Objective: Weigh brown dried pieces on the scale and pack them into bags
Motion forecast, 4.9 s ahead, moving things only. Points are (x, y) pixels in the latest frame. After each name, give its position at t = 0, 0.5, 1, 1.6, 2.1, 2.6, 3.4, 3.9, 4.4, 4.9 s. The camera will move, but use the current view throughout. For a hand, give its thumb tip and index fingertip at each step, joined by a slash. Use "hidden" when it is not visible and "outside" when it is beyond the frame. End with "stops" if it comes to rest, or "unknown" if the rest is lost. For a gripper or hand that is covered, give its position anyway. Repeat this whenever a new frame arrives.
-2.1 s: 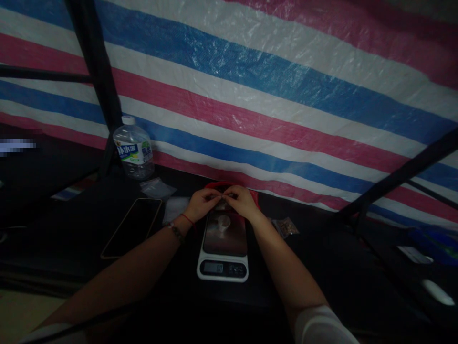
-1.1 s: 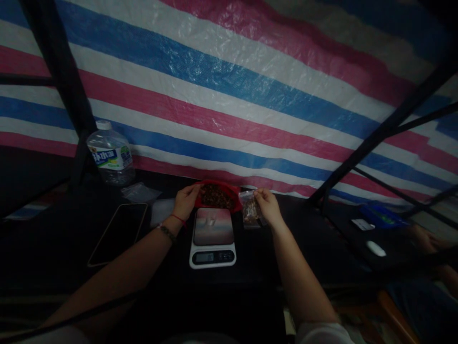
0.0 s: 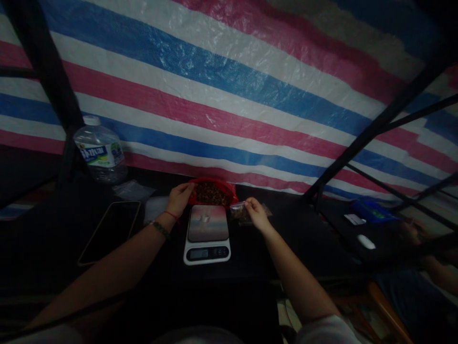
small zip bag of brown pieces: (266, 210) (266, 210) (266, 210) (266, 210) (266, 210) (272, 211) (274, 216) stops
empty clear zip bag: hidden hidden hidden hidden hidden hidden hidden (160, 210) (159, 210) (167, 184)
left hand: (196, 184)/(196, 186) (196, 184)/(196, 187) (195, 185)/(195, 187) (195, 185)/(196, 188) (196, 185)/(196, 188) (195, 186)/(197, 189) (196, 187)/(197, 189) (175, 192)/(172, 194) (165, 221)/(162, 221) (170, 189)/(171, 186)
right hand: (245, 202)/(246, 206) (250, 208)/(248, 202) (259, 215)/(253, 208) (251, 220)/(239, 214) (237, 220)/(235, 206) (273, 216)/(273, 207) (257, 213)/(254, 205) (248, 213)/(250, 204) (246, 204)/(246, 191) (221, 193)/(215, 189)

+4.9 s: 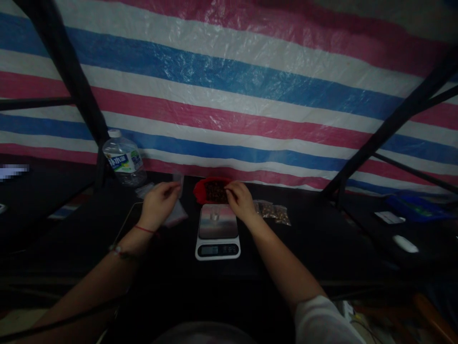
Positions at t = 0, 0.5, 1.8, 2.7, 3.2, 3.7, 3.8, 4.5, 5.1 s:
empty clear zip bag: (177, 184) (212, 185) (219, 203) (215, 189) (213, 191) (216, 186) (215, 188) (218, 199) (217, 203)
left hand: (180, 190)/(182, 186) (218, 193)/(220, 192) (219, 198)/(219, 200) (217, 199)/(216, 202) (218, 200)/(218, 203) (214, 199)/(217, 197) (211, 199)/(216, 192) (214, 201)/(219, 185) (217, 205)/(222, 186)
right hand: (227, 192)/(222, 188) (219, 199)/(217, 189) (222, 198)/(218, 197) (229, 194)/(226, 195) (223, 200)/(215, 194) (222, 197)/(220, 190) (221, 198)/(219, 189) (223, 199)/(217, 194) (219, 201)/(217, 192)

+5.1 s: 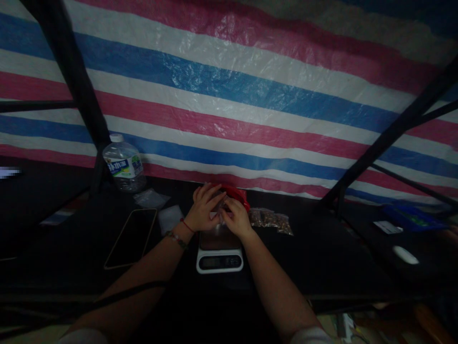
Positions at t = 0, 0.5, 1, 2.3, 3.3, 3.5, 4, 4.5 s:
empty clear zip bag: (220, 212) (215, 206) (216, 200) (212, 197) stops
left hand: (220, 214)/(226, 195) (218, 210)/(218, 193) (212, 203)/(214, 192) (218, 200)/(219, 194) (216, 202)/(214, 189) stops
right hand: (222, 210)/(220, 201) (219, 207)/(216, 198) (225, 195)/(217, 195) (219, 205)/(212, 203) (219, 206)/(214, 207) (221, 198)/(216, 196) (213, 194)/(209, 196) (216, 196)/(210, 193)

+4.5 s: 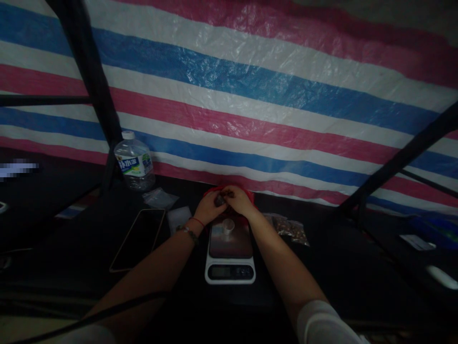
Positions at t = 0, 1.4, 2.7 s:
right hand: (227, 198)/(220, 194) (233, 208)/(225, 206) (224, 199)/(219, 197)

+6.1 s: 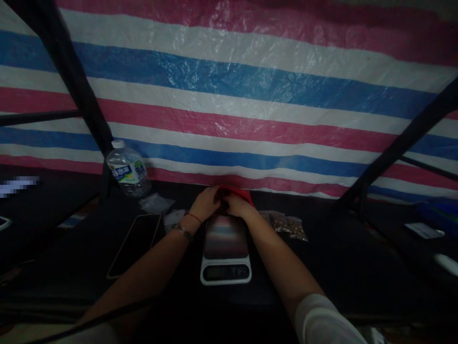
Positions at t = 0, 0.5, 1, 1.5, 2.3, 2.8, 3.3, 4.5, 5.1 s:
small clear measuring cup: (219, 211) (216, 202) stops
left hand: (218, 200)/(222, 190) (218, 208)/(220, 199) (221, 207)/(221, 201) (224, 205)/(222, 197) (219, 201)/(221, 193) (220, 202)/(220, 193) (221, 204)/(222, 197) stops
right hand: (224, 210)/(220, 204) (225, 211)/(221, 206) (225, 201)/(222, 198) (219, 195)/(217, 193) (226, 195)/(219, 193) (229, 204)/(223, 202) (219, 200)/(215, 197) (228, 203)/(223, 203) (222, 199)/(215, 197)

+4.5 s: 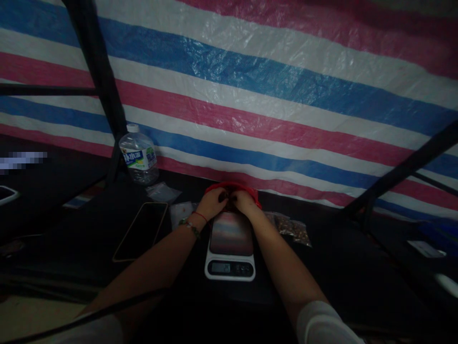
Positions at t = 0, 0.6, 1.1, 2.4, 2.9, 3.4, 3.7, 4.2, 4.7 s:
empty clear zip bag: (184, 210) (184, 210) (184, 210) hidden (198, 206) (194, 204) (192, 200) hidden hidden
small clear measuring cup: (223, 196) (223, 197) (224, 196) (230, 222) stops
left hand: (227, 200)/(228, 195) (227, 201)/(229, 193) (228, 200)/(230, 192) (216, 209)/(218, 197) (201, 215)/(200, 199) (200, 217)/(198, 199) (200, 207)/(195, 196) (224, 198)/(223, 200) unknown
right hand: (234, 200)/(228, 199) (229, 195)/(223, 193) (232, 192)/(227, 190) (236, 192)/(230, 191) (235, 193)/(229, 193) (234, 194)/(228, 194) (232, 196)/(228, 196) stops

